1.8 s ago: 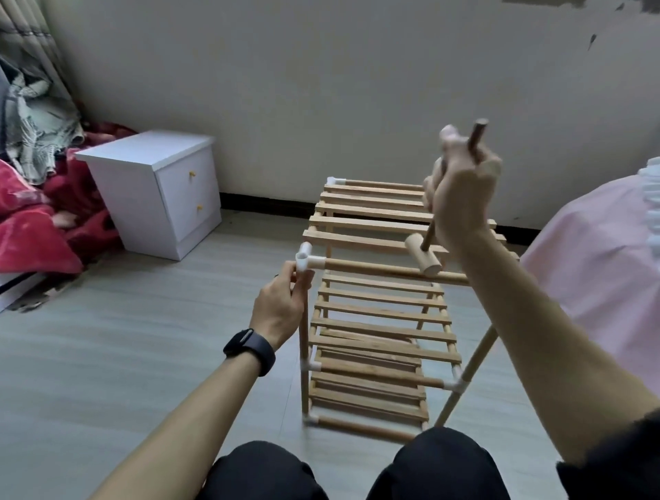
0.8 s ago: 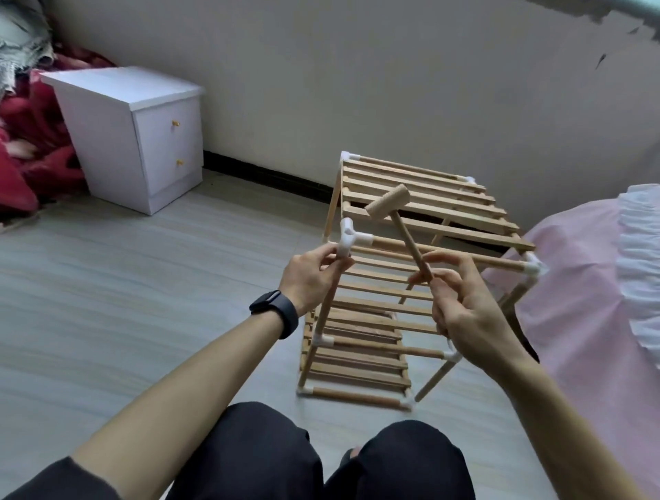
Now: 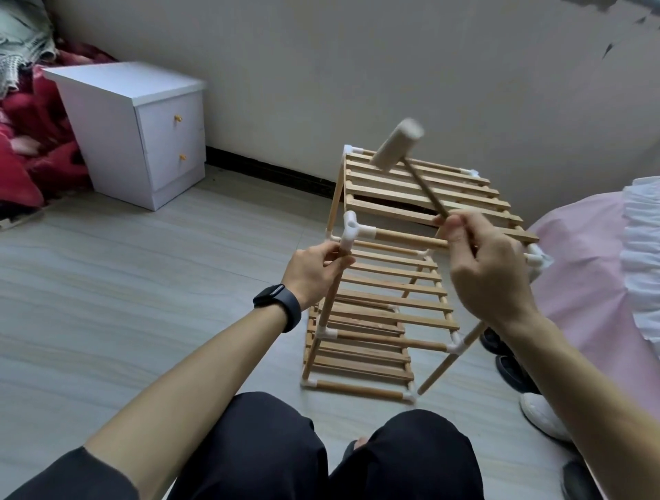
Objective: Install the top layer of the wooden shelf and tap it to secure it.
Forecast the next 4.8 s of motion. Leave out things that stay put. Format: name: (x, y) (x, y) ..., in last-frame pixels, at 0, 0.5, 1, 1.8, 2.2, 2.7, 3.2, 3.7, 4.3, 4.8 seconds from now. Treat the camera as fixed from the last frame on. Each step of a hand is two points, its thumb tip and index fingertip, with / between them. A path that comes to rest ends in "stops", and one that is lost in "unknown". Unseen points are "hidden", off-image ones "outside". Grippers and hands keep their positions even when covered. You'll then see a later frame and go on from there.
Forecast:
three-tier slatted wooden shelf: (392, 273) (393, 263) (399, 244) (403, 248) (390, 257) (381, 253) (374, 247) (376, 248) (369, 246) (366, 255)
small wooden mallet: (427, 192) (403, 189) (436, 189) (467, 168) (474, 172) (395, 148) (401, 117) (381, 151) (414, 231) (458, 172)
left hand: (351, 257)/(349, 251) (318, 212)/(327, 198) (331, 174)/(314, 146) (381, 226)/(346, 209) (356, 234)/(354, 230) (348, 242)/(350, 235) (347, 244)/(348, 231) (346, 243)/(348, 235) (282, 225)/(273, 204) (315, 213)/(309, 221)
right hand: (449, 224)/(436, 229) (415, 216)/(402, 230) (456, 208)/(442, 231) (481, 177)/(484, 165) (498, 108)/(481, 131) (408, 77)/(404, 116) (398, 65)/(393, 99) (383, 101)/(380, 129) (345, 210)/(366, 218) (454, 159)/(448, 181)

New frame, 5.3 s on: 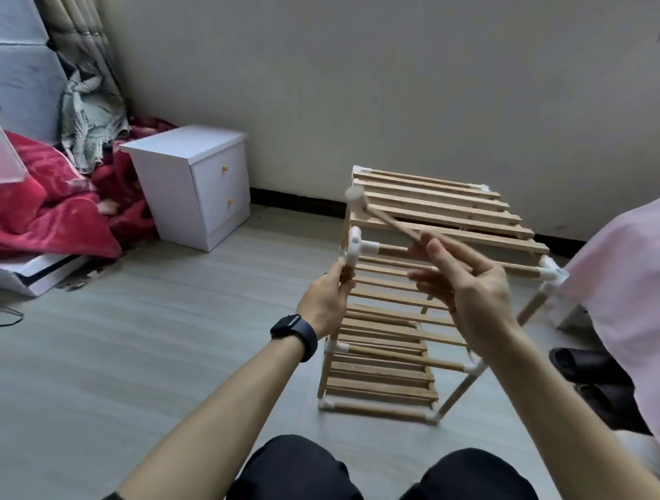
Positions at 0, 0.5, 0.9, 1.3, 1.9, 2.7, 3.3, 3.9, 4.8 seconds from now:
three-tier slatted wooden shelf: (407, 289) (412, 295) (408, 294) (406, 292) (405, 290) (433, 281) (439, 276) (440, 282) (402, 257)
small wooden mallet: (404, 229) (400, 246) (427, 212) (421, 217) (392, 246) (494, 433) (493, 459) (492, 450) (492, 450)
left hand: (351, 279)/(353, 274) (350, 278)/(350, 277) (350, 279)/(349, 275) (349, 277)/(349, 272) (342, 269)/(343, 269) (449, 289)/(461, 238) (438, 276)/(459, 241) (421, 256)/(417, 211) (337, 193)/(328, 220)
right hand: (435, 252)/(422, 237) (436, 263)/(437, 284) (450, 244)/(447, 268) (452, 236)/(446, 262) (412, 256)/(412, 277) (504, 459)/(496, 467) (491, 484)/(511, 477) (540, 312)/(507, 318) (487, 218)/(483, 253)

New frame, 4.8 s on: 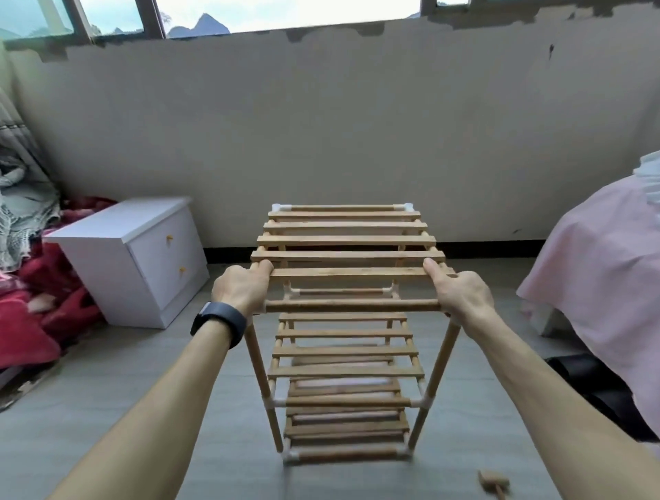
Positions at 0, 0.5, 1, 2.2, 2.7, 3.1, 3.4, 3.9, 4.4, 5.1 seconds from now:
three-tier slatted wooden shelf: (345, 320) (324, 306) (333, 347) (327, 345) (326, 314) (325, 191) (339, 113) outside hidden hidden
left hand: (265, 259)/(262, 289) (243, 352)/(250, 355) (267, 463)/(273, 457) (256, 298)/(246, 297) (267, 260)/(272, 279) (218, 155)/(248, 189) (249, 89)/(259, 122) (477, 9)/(460, 71) unknown
right hand: (429, 257)/(435, 294) (404, 348)/(408, 346) (402, 458)/(410, 441) (383, 294)/(392, 294) (379, 257)/(378, 281) (429, 174)/(400, 216) (472, 111)/(454, 178) unknown

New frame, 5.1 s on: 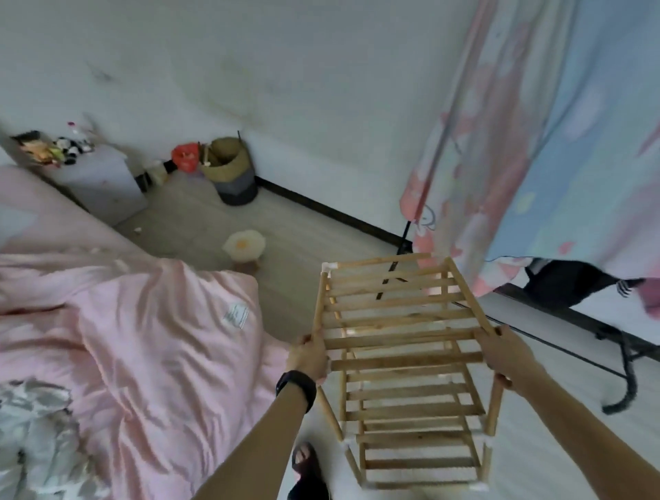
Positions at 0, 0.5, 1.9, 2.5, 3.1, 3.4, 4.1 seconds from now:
three-tier slatted wooden shelf: (404, 366) (353, 244) (332, 173) stops
left hand: (318, 328)/(325, 344) (302, 214)/(305, 226) (306, 165)/(306, 169) (306, 165)/(304, 178) (307, 165)/(307, 181) (307, 169)/(304, 178) (307, 171)/(303, 179)
right hand: (477, 330)/(481, 343) (410, 237)/(412, 248) (348, 190)/(350, 194) stops

